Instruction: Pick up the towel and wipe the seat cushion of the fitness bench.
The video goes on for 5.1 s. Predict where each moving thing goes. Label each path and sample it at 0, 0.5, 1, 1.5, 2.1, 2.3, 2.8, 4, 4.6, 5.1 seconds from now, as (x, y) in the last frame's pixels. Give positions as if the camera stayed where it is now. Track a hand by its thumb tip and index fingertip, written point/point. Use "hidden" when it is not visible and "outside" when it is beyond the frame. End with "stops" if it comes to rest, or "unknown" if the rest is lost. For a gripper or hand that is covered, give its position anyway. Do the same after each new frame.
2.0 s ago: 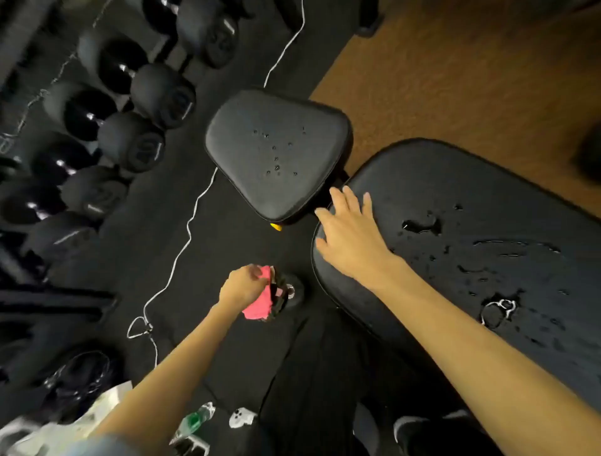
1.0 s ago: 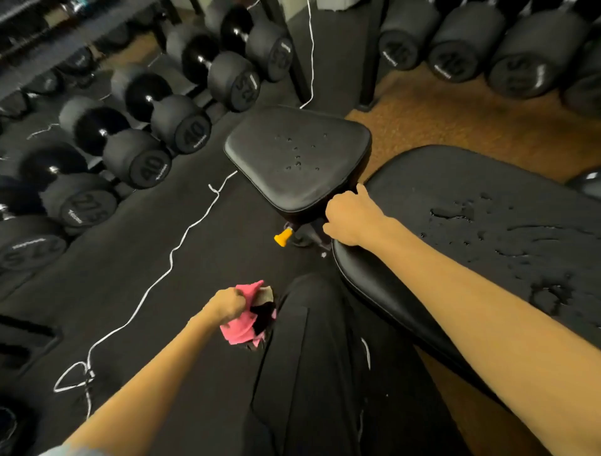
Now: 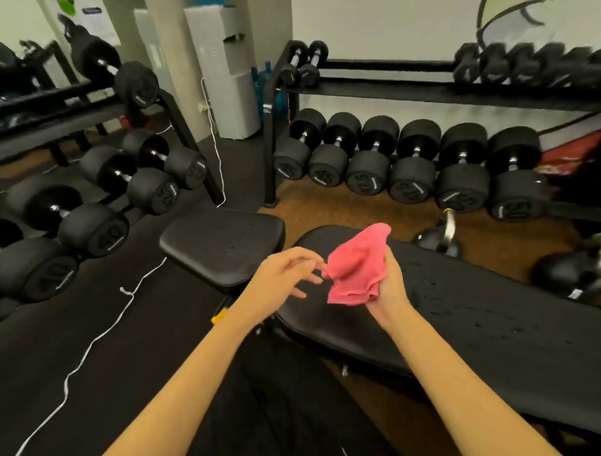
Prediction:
pink towel: (358, 266) (316, 308) (335, 281) (329, 292) (316, 294) (318, 299) (328, 252) (318, 300) (344, 248) (343, 311)
left hand: (311, 262)/(323, 264) (283, 269)/(286, 251) (280, 278)/(277, 264) (273, 267)/(282, 263) (268, 267)/(280, 263) (270, 267)/(280, 265) (275, 263)/(285, 264) (272, 264)/(280, 263) (271, 261)/(279, 269) (276, 265)/(279, 267)
right hand: (369, 243)/(352, 247) (310, 316)/(299, 285) (314, 292)/(311, 271) (305, 305)/(301, 272) (293, 301)/(286, 278) (305, 314)/(288, 290) (306, 250)/(310, 232) (291, 309)/(288, 278) (323, 244)/(327, 228) (317, 311)/(321, 283)

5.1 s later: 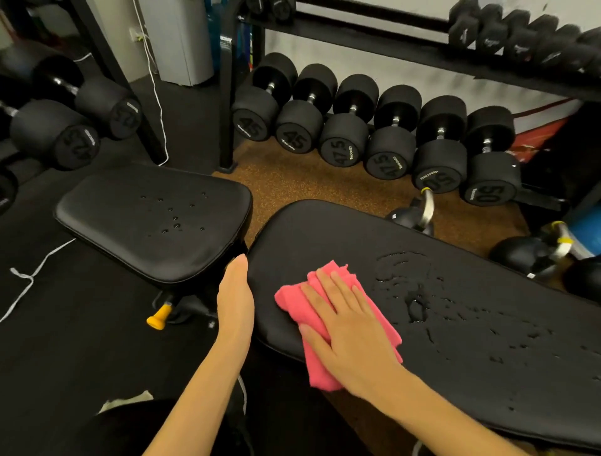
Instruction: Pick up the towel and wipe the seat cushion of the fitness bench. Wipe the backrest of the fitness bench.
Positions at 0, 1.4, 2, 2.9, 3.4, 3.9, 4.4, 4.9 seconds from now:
pink towel: (338, 322) (272, 281) (187, 223) (196, 214) (221, 196) (176, 251) (186, 174) (159, 222)
left hand: (243, 255)/(244, 255) (123, 247)/(135, 251) (111, 247)/(82, 245) (107, 251)/(83, 246) (103, 248)/(86, 243) (96, 236)/(110, 250) (95, 225)/(112, 250) (94, 223)/(106, 251)
right hand: (304, 323)/(307, 281) (239, 268)/(232, 246) (164, 243)/(139, 230) (160, 226)/(156, 200) (195, 192)/(199, 173) (174, 227)/(188, 195) (182, 152)/(179, 141) (140, 212)/(151, 215)

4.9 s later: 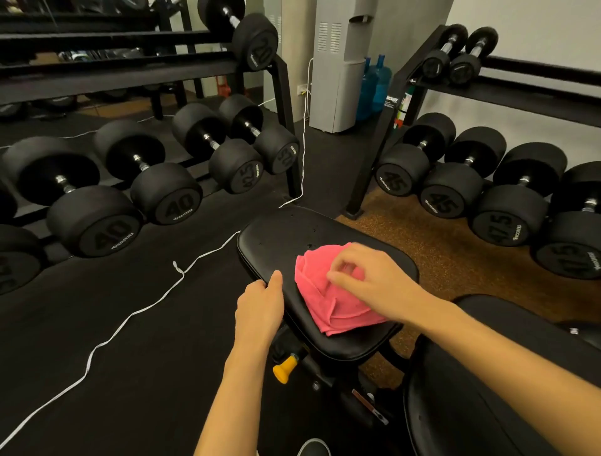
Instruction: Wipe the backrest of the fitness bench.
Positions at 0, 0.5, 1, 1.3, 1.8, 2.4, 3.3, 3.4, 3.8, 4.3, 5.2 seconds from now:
pink towel: (338, 288) (343, 248) (304, 289) (279, 250) (302, 228) (349, 322) (359, 253) (370, 267) (342, 313) (283, 233) (347, 313)
left hand: (275, 268)/(277, 297) (274, 266)/(276, 296) (248, 259)/(262, 267) (248, 252)/(236, 258) (284, 281)/(260, 260) (275, 262)/(258, 262) (291, 267)/(256, 259) (293, 268)/(253, 260) (267, 260)/(259, 253) (262, 243)/(254, 250) (267, 254)/(263, 256)
right hand: (326, 274)/(330, 276) (319, 249)/(323, 223) (279, 297)/(266, 264) (260, 254)/(252, 229) (284, 222)/(293, 201) (331, 327)/(327, 284) (340, 244)/(347, 225) (351, 260)/(357, 237) (312, 305)/(315, 270) (262, 232)/(263, 211) (314, 313)/(312, 274)

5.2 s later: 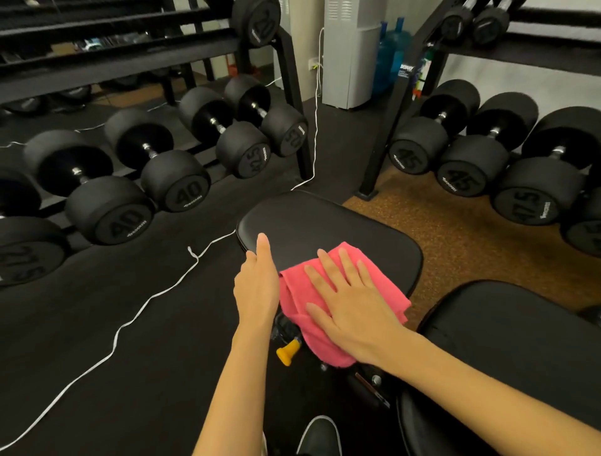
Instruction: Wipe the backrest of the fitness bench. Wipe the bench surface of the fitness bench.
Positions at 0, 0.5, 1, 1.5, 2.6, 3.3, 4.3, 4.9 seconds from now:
pink towel: (341, 301) (293, 214) (351, 301) (397, 369) (473, 354) outside outside outside
left hand: (259, 242)/(259, 244) (277, 245)/(271, 265) (291, 255)/(283, 236) (306, 315)/(331, 314) (409, 366)/(398, 381) (446, 408)/(417, 340) outside/(492, 399) outside
right hand: (307, 301)/(307, 261) (271, 210)/(275, 187) (314, 308)/(325, 261) (434, 346)/(410, 333) (448, 354)/(437, 305) outside outside outside

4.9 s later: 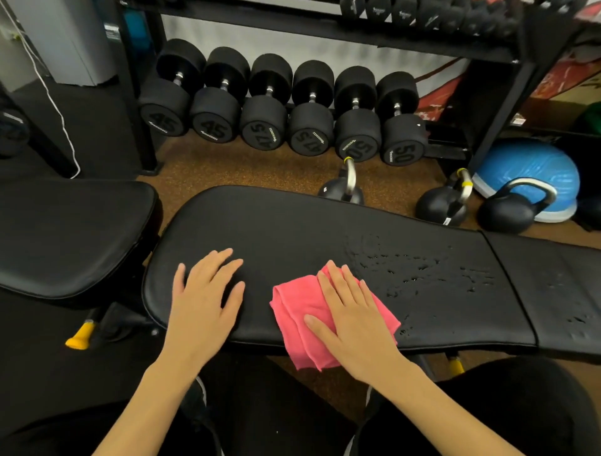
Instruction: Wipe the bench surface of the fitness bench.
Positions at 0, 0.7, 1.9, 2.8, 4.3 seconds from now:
pink towel: (331, 317) (339, 238) (365, 315) (380, 282) (421, 318)
left hand: (240, 283)/(239, 262) (272, 288)/(271, 272) (283, 294)/(279, 280) (312, 298)/(311, 284) (322, 291)/(323, 277)
right hand: (308, 314)/(323, 266) (322, 227)/(328, 201) (348, 303)/(355, 262) (368, 267)/(382, 237) (406, 319)/(404, 281)

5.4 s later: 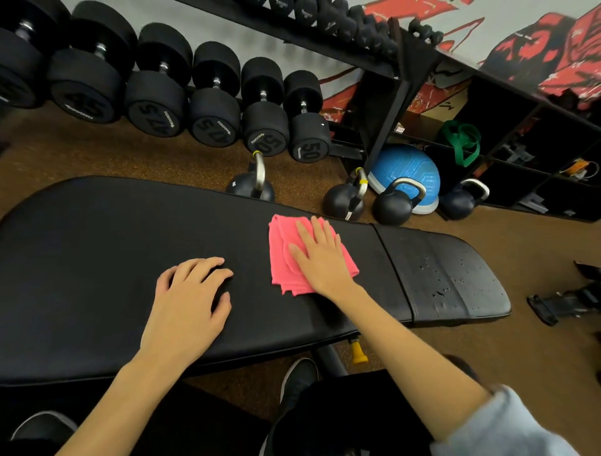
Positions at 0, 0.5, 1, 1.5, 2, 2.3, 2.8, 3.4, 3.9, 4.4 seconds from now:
pink towel: (309, 254) (375, 291) (358, 236) (363, 297) (232, 312) (124, 324) (67, 234) (264, 226) (356, 270) (213, 318)
left hand: (224, 295)/(227, 279) (223, 295)/(226, 281) (226, 294)/(228, 279) (178, 302)/(180, 272) (90, 296)/(81, 260) (38, 284)/(25, 246) outside (134, 230)/(134, 208) (134, 274)/(142, 256) (102, 275)/(113, 254)
right hand: (294, 244)/(302, 220) (362, 279)/(369, 254) (344, 224)/(347, 210) (348, 290)/(352, 260) (196, 317)/(195, 272) (58, 341)/(62, 286) outside/(2, 201) (238, 217)/(247, 194) (336, 257)/(345, 242) (174, 309)/(197, 264)

